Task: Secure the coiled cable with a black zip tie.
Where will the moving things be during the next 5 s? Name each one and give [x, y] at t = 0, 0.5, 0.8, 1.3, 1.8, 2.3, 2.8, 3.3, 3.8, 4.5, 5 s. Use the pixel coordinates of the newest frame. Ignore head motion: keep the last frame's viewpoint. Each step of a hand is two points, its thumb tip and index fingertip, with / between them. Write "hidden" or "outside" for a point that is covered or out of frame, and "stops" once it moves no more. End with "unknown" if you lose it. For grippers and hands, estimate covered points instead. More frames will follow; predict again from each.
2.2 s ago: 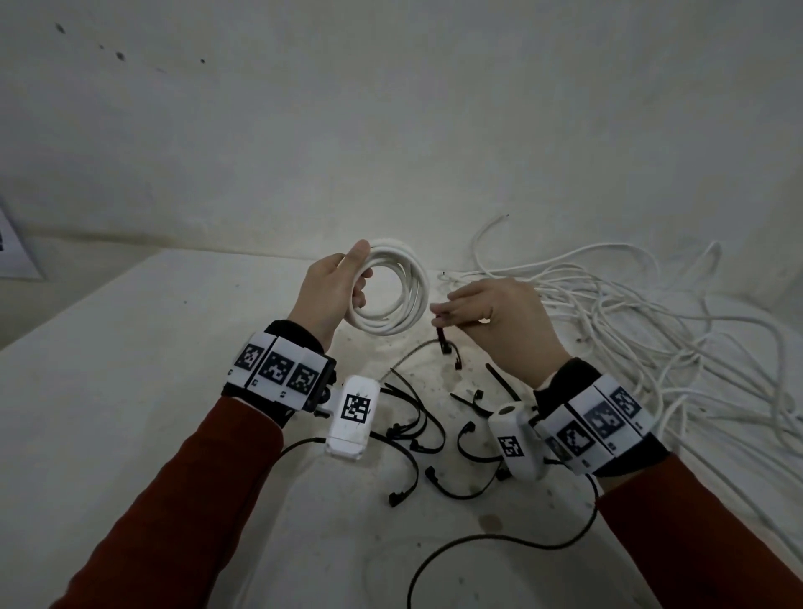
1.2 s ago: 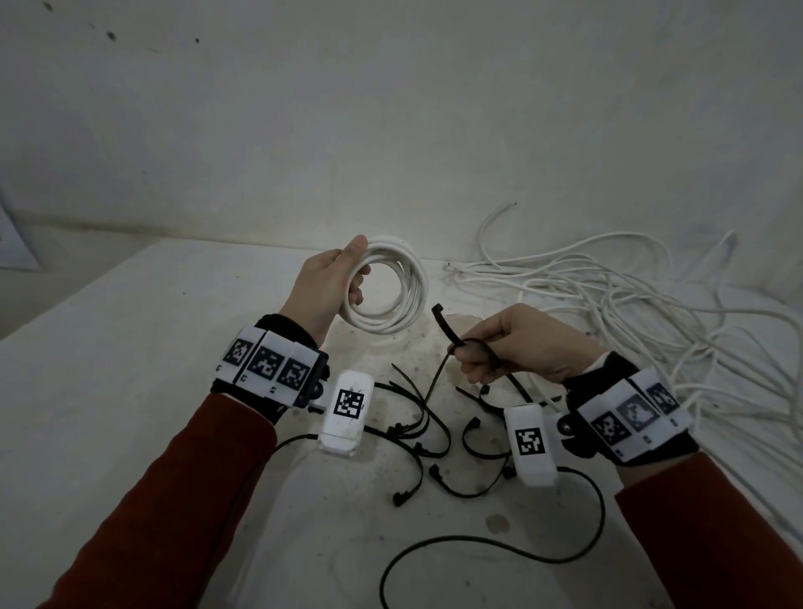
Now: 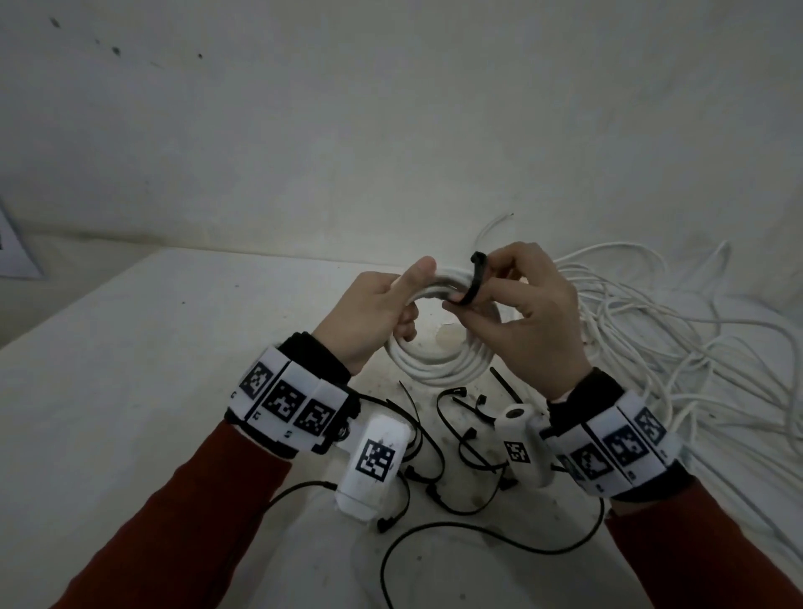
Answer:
thick white cable coil: [439, 329] [439, 344] [437, 355] [444, 331] [444, 328] [449, 321] [456, 336] [452, 346] [465, 346] [449, 347] [441, 344]
black zip tie: [474, 284] [453, 298] [447, 311] [445, 319] [452, 304] [465, 261] [470, 257] [477, 276] [475, 281] [476, 285] [476, 294]
left hand: [434, 256]/[443, 303] [431, 268]/[437, 314] [434, 276]/[434, 324] [431, 265]/[433, 307] [431, 267]/[441, 299] [437, 272]/[456, 274] [474, 294]/[470, 295] [468, 312]/[466, 317] [476, 307]/[470, 316] [465, 314]/[461, 317] [460, 323]/[451, 321]
right hand: [450, 297]/[466, 301] [455, 299]/[455, 310] [448, 302]/[442, 309] [453, 308]/[451, 314] [437, 321]/[439, 308] [467, 282]/[476, 271] [475, 266]/[471, 265] [482, 266]/[485, 249] [479, 279]/[481, 269] [489, 255]/[484, 274] [497, 273]/[476, 277]

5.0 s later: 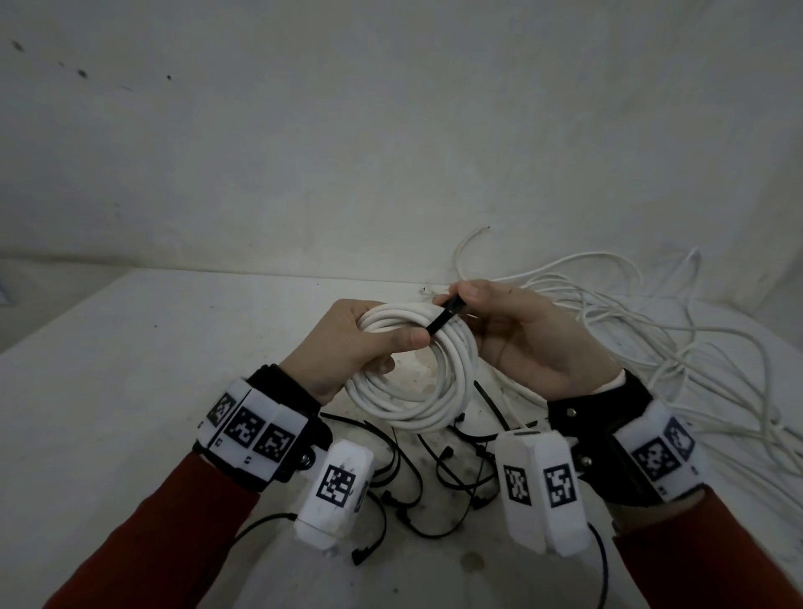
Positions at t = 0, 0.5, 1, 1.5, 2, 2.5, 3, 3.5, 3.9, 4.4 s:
thick white cable coil: [412, 367] [410, 379] [407, 376] [404, 366] [398, 336] [389, 334] [388, 328] [381, 335] [381, 340] [373, 341]
black zip tie: [445, 315] [436, 323] [433, 326] [429, 328] [424, 329] [416, 311] [411, 303] [406, 303] [402, 308] [369, 289]
left hand: [431, 344]/[421, 343] [441, 355]/[431, 357] [446, 345]/[415, 357] [435, 346]/[412, 347] [427, 339]/[412, 330] [421, 318]/[410, 309] [406, 303]/[393, 314] [400, 301]/[377, 328] [396, 301]/[362, 333] [381, 277]/[358, 309]
right hand: [464, 295]/[445, 298] [454, 303]/[446, 296] [438, 314]/[443, 294] [433, 307]/[425, 287] [424, 311]/[442, 320] [430, 327]/[426, 324] [420, 329]/[419, 334] [407, 332]/[412, 340] [404, 331]/[403, 342] [413, 308]/[421, 287]

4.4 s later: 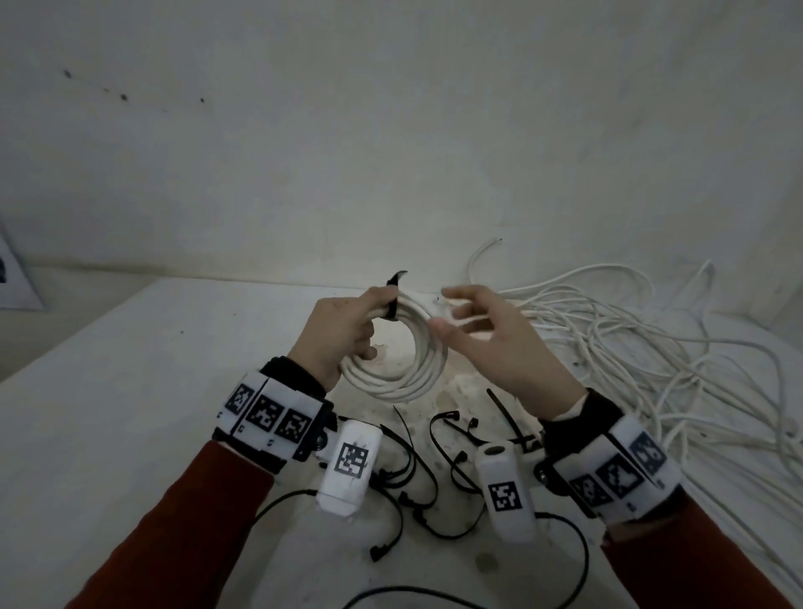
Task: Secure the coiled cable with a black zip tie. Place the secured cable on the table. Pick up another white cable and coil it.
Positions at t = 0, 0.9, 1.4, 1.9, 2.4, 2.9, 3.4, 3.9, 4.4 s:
thick white cable coil: [394, 345] [267, 293] [207, 284] [210, 285] [206, 294] stops
black zip tie: [394, 295] [250, 251] [205, 255] [203, 260] [214, 269] [214, 269] [214, 269] [214, 269] hidden
short white cable: hidden hidden hidden hidden hidden [566, 419] [621, 344] [586, 148] [485, 93]
left hand: [399, 286]/[377, 316] [253, 305]/[255, 304] [185, 285]/[179, 301] [180, 269]/[173, 292] [381, 271]/[385, 280] [548, 378]/[560, 378] [616, 344]/[600, 361] [444, 45]/[455, 81] [362, 176]/[330, 159]
right hand: [430, 315]/[437, 296] [286, 303]/[287, 296] [211, 279]/[218, 280] [229, 290]/[238, 290] [419, 298]/[427, 301] [568, 454]/[581, 423] [621, 345]/[622, 358] [642, 285]/[652, 328] [635, 87]/[639, 115]

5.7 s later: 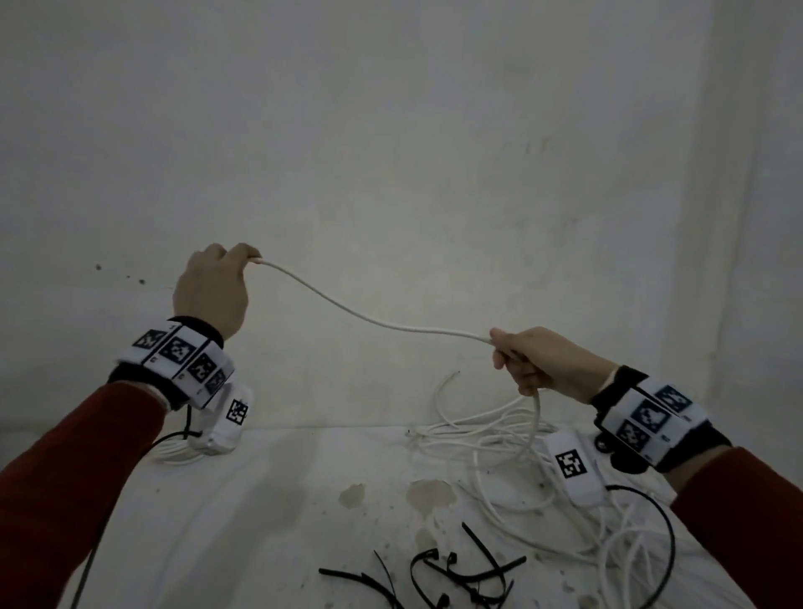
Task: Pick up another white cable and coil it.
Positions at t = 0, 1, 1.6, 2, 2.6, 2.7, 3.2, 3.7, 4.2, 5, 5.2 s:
short white cable: [374, 321] [457, 325] [483, 394] [435, 369] [450, 292] [466, 280] [533, 268] [493, 335] [423, 358] [519, 297] [504, 305]
left hand: [232, 264]/[249, 257] [320, 353]/[343, 348] [362, 369]/[368, 375] [309, 332]/[314, 338] [335, 318]/[353, 310] [347, 330]/[367, 304] [344, 363]/[344, 374] [370, 374]/[359, 376] [348, 321]/[343, 322] [346, 416]/[390, 367] [355, 420]/[406, 387]
right hand: [488, 327]/[498, 364] [598, 254]/[581, 238] [495, 293]/[482, 291] [444, 371]/[442, 387] [501, 285]/[480, 306] [518, 275]/[503, 278] [607, 249]/[608, 245] [461, 308]/[457, 321] [421, 352]/[451, 414] [564, 263]/[548, 285] [502, 271]/[492, 290]

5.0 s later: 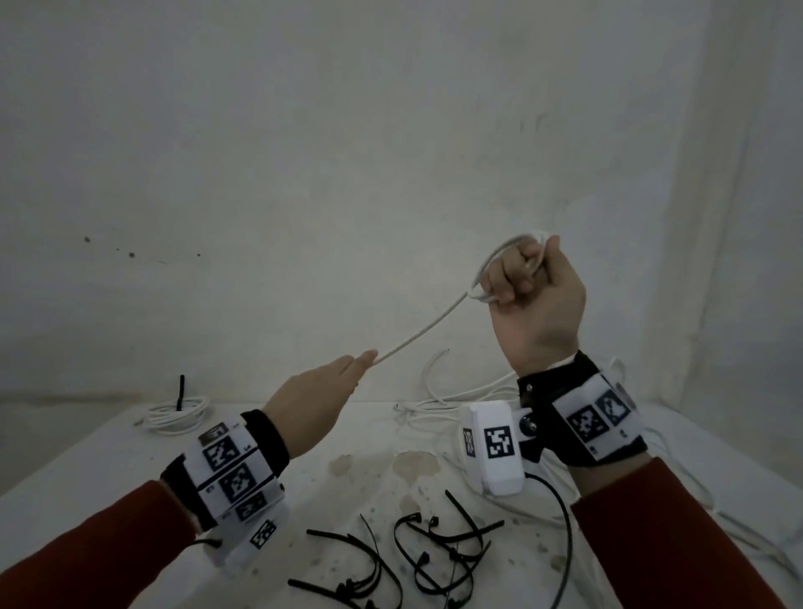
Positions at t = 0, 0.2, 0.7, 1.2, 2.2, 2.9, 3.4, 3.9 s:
short white cable: [502, 270] [488, 278] [427, 345] [402, 339] [411, 374] [358, 304] [387, 332] [395, 352]
left hand: [332, 385]/[376, 339] [341, 389]/[392, 358] [340, 368]/[355, 367] [387, 323]/[387, 326] [391, 326]/[398, 357] [310, 274]/[328, 298] [343, 310]/[352, 336] [351, 328]/[363, 353]
right hand: [547, 236]/[529, 257] [487, 244]/[476, 262] [408, 356]/[436, 380] [441, 271]/[439, 343] [421, 303]/[423, 313] [390, 376]/[376, 362] [411, 345]/[400, 347] [408, 350]/[398, 344]

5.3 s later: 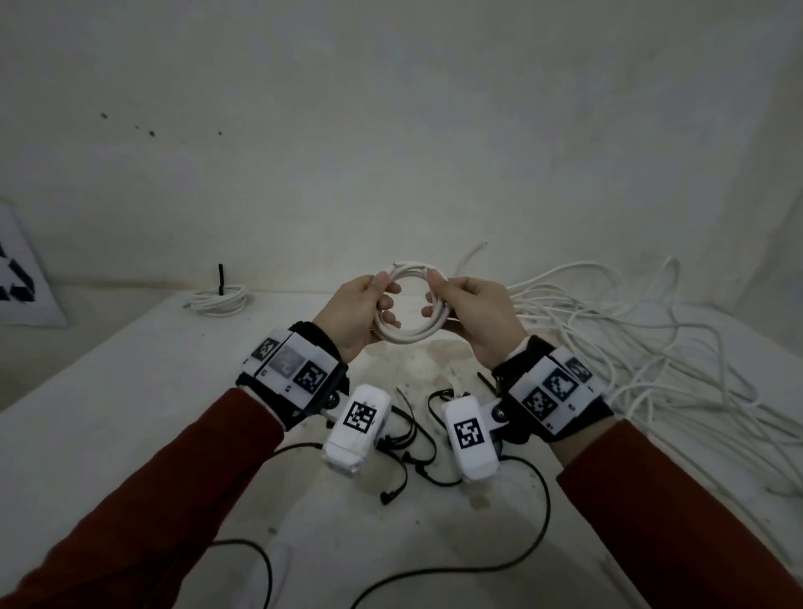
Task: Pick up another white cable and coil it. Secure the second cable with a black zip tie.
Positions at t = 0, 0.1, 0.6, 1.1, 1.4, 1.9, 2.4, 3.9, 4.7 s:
short white cable: [410, 303] [397, 312] [338, 327] [334, 312] [361, 286] [435, 285] [448, 308] [461, 297] [463, 304]
black zip tie: hidden hidden [395, 438] [397, 388] [424, 285] [427, 243] [446, 265] [466, 247] [464, 257]
left hand: [385, 272]/[401, 290] [371, 278]/[385, 297] [308, 294]/[327, 309] [304, 283]/[305, 286] [329, 257]/[331, 261] [422, 248]/[401, 243] [443, 271]/[459, 285] [454, 254]/[468, 275] [454, 257]/[470, 282]
right hand: [426, 273]/[429, 294] [415, 287]/[418, 303] [406, 441]/[397, 428] [405, 397]/[405, 392] [438, 291]/[432, 284] [432, 273]/[437, 261] [446, 274]/[451, 270] [477, 243]/[467, 223] [479, 255]/[460, 236]

